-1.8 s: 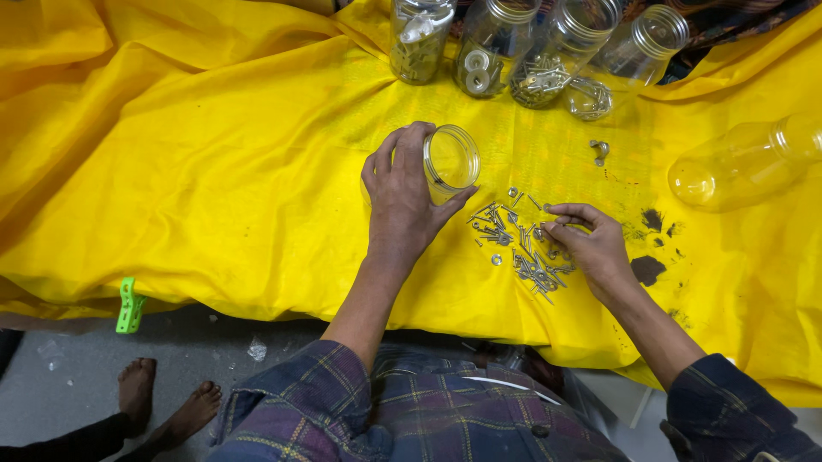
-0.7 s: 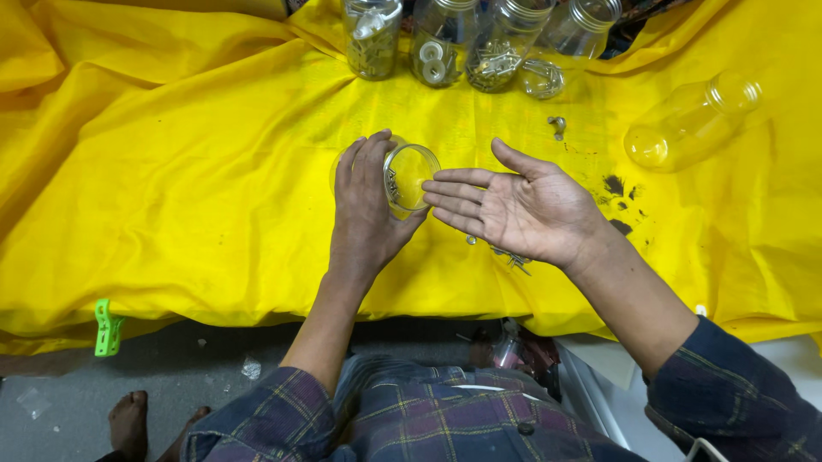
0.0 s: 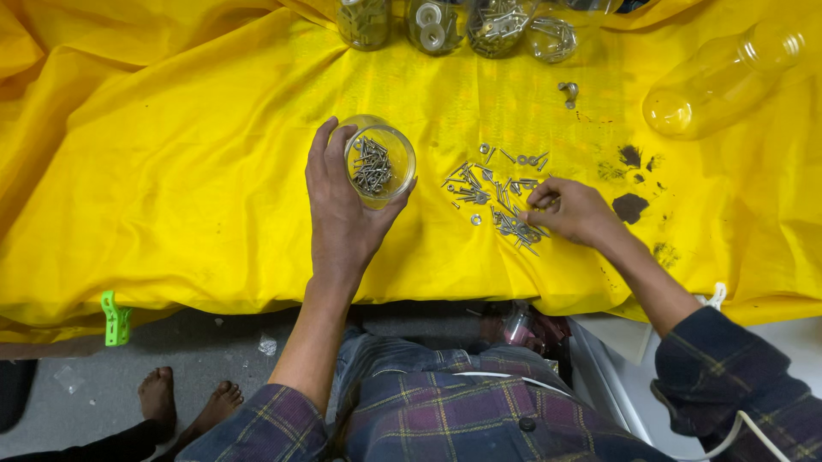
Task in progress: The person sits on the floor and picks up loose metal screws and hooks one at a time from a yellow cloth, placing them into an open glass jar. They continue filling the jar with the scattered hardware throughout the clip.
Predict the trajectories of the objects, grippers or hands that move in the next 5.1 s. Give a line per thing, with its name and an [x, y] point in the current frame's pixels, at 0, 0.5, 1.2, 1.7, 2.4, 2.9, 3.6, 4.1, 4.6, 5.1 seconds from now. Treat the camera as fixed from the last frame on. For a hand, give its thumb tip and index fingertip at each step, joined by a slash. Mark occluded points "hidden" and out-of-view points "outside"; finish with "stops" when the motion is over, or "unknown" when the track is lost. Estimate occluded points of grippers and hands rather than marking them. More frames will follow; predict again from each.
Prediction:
handful of metal screws: [498, 212] [498, 212] [498, 212] [498, 212] [498, 212] [498, 212] [498, 212] [468, 213] [501, 198] [510, 200]
long silver screw: hidden hidden [540, 180] [493, 155] hidden hidden hidden hidden hidden hidden
left hand: [409, 186]/[349, 126] [403, 195]/[359, 123] [411, 201]/[366, 126] [416, 195]/[374, 121] [413, 203]/[371, 133] stops
right hand: [527, 219]/[537, 205] [494, 229]/[502, 222] [524, 192]/[528, 180] [545, 114]/[475, 130] [552, 178]/[541, 174] [504, 192]/[503, 180] [472, 160]/[478, 147] [440, 227]/[451, 206] [486, 203]/[486, 191] [492, 214]/[503, 190]

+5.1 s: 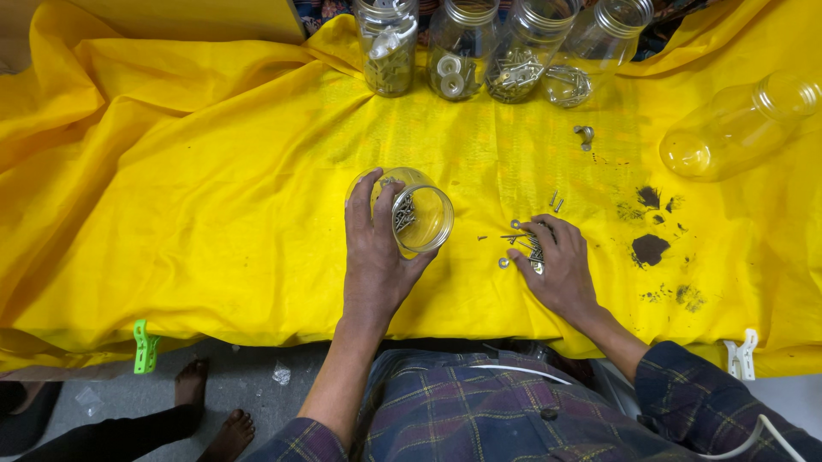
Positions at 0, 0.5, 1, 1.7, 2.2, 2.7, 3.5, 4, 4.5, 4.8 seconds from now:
clear open jar of screws: [407, 212] [418, 209] [423, 209] [426, 203] [424, 198] [420, 203] [396, 209] hidden hidden hidden
handful of metal screws: [537, 248] [535, 253] [536, 249] [536, 236] [534, 199] [513, 173] hidden hidden hidden hidden
left hand: [435, 245]/[397, 182] [443, 245]/[417, 182] [448, 249]/[423, 178] [462, 241]/[455, 168] [465, 230]/[461, 154] [495, 227]/[448, 160] [467, 230]/[422, 159] [445, 212]/[408, 160] [432, 212]/[389, 159] [430, 207]/[394, 164]
right hand: [517, 252]/[527, 228] [513, 250]/[522, 244] [510, 241]/[522, 241] [508, 211]/[525, 232] [510, 181]/[529, 214] [473, 153]/[498, 179] [440, 208]/[447, 197] [417, 196]/[421, 189] [397, 203]/[400, 193] [396, 207]/[391, 198]

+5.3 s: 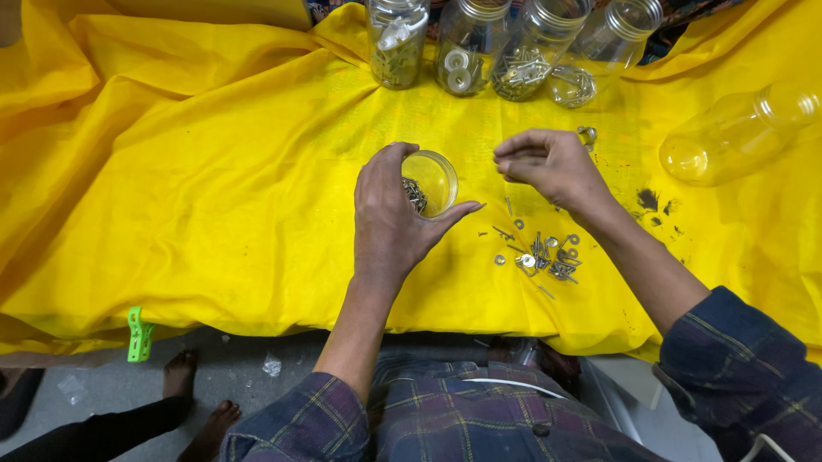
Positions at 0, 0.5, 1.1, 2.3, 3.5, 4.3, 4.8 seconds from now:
clear open jar of screws: [416, 190] [422, 195] [419, 191] [418, 198] [421, 197] [452, 209] [456, 209]
handful of metal screws: [414, 196] [417, 200] [413, 201] hidden [423, 212] [451, 222] hidden
long silver screw: [509, 205] [497, 228] [525, 199] hidden hidden hidden hidden
left hand: [472, 207]/[410, 149] [466, 214]/[418, 151] [463, 214]/[416, 149] [460, 233]/[417, 156] [409, 144]/[420, 151] [441, 144]/[465, 172] [451, 144]/[463, 167]
right hand: [506, 170]/[500, 156] [502, 238]/[504, 227] [529, 200]/[518, 182] [493, 244]/[495, 229] [533, 224]/[524, 217] [539, 166]/[476, 201] [525, 196]/[468, 219]

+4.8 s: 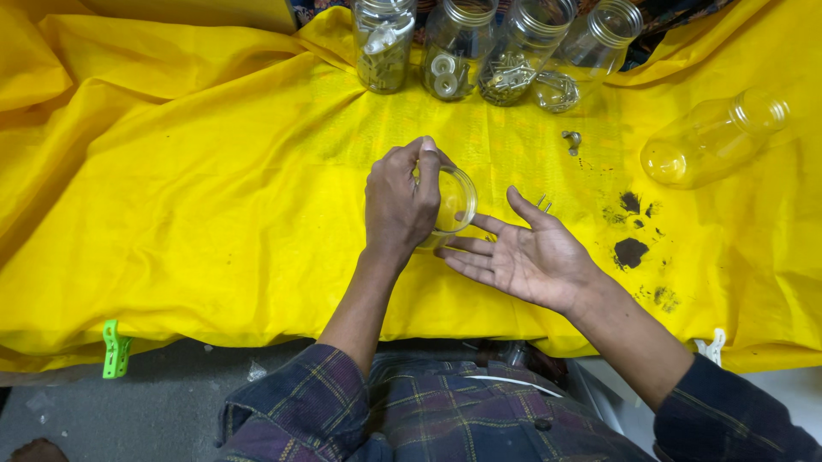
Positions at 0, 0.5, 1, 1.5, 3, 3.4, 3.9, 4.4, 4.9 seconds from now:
clear open jar of screws: [437, 207] [419, 196] [428, 203] [427, 198] [430, 198] stops
few thin silver screws: hidden [495, 220] [497, 213] [525, 239] hidden hidden hidden hidden [516, 221]
left hand: [427, 142]/[443, 164] [418, 154]/[424, 158] [430, 164]/[433, 169] [429, 161]/[432, 166] [416, 156]/[438, 167] [423, 161]/[442, 170] stops
right hand: [506, 191]/[451, 217] [557, 216]/[554, 209] [488, 215]/[493, 206] [518, 243]/[517, 231] [526, 242]/[524, 232] [493, 246]/[500, 236] [492, 236]/[503, 222] [487, 238]/[498, 233] [510, 218]/[508, 217]

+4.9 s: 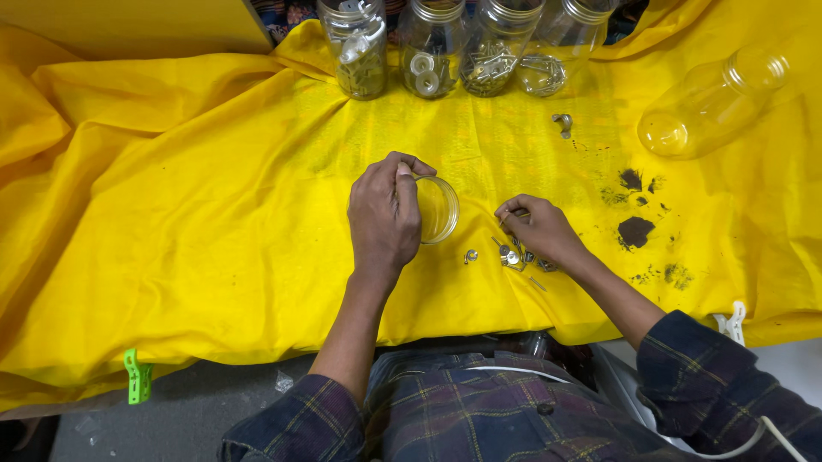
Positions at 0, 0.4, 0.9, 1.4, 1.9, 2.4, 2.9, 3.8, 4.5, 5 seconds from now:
pair of silver screws: hidden hidden hidden hidden hidden hidden [541, 232] [556, 194] hidden hidden
left hand: [403, 167]/[425, 176] [412, 167]/[426, 178] [406, 167]/[423, 175] [400, 164]/[417, 173] [397, 163]/[416, 172] [396, 162]/[415, 171] [402, 159]/[416, 168] [426, 156]/[428, 173] [403, 158]/[419, 169] [414, 162]/[415, 171]
right hand: [503, 215]/[501, 213] [536, 165]/[499, 175] [531, 145]/[463, 185] [474, 256]/[476, 229] [498, 248]/[499, 236] [529, 243]/[534, 233] [537, 240]/[544, 225] [591, 165]/[539, 167] [576, 197]/[550, 199] [508, 242]/[509, 222]

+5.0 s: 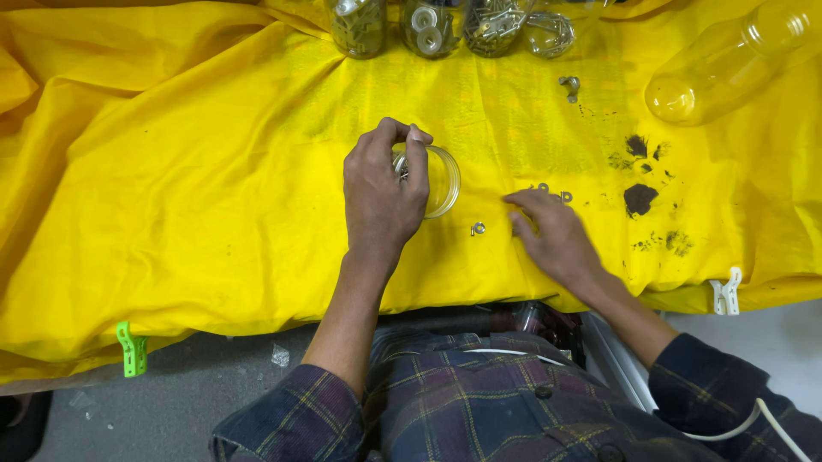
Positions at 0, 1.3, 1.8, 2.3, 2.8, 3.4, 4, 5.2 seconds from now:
clear open jar of screws: [417, 181] [418, 184] [415, 192] [405, 201] [404, 185] [407, 191] [412, 195] [395, 197]
pinch of small metal screws: [478, 228] [491, 250] [500, 201] hidden hidden hidden hidden hidden
small dark screw: hidden hidden hidden hidden hidden hidden [529, 225] [400, 193]
left hand: [417, 135]/[417, 145] [416, 138]/[416, 151] [427, 146]/[425, 156] [414, 155]/[429, 165] [378, 140]/[401, 151] [388, 149]/[406, 156] [397, 152]/[414, 159] [360, 141]/[404, 157]
right hand: [513, 221]/[514, 200] [493, 256]/[492, 246] [516, 177]/[495, 179] [519, 137]/[448, 180] [577, 202]/[574, 190] [543, 217]/[546, 207] [529, 234]/[533, 218] [415, 198]/[412, 184]

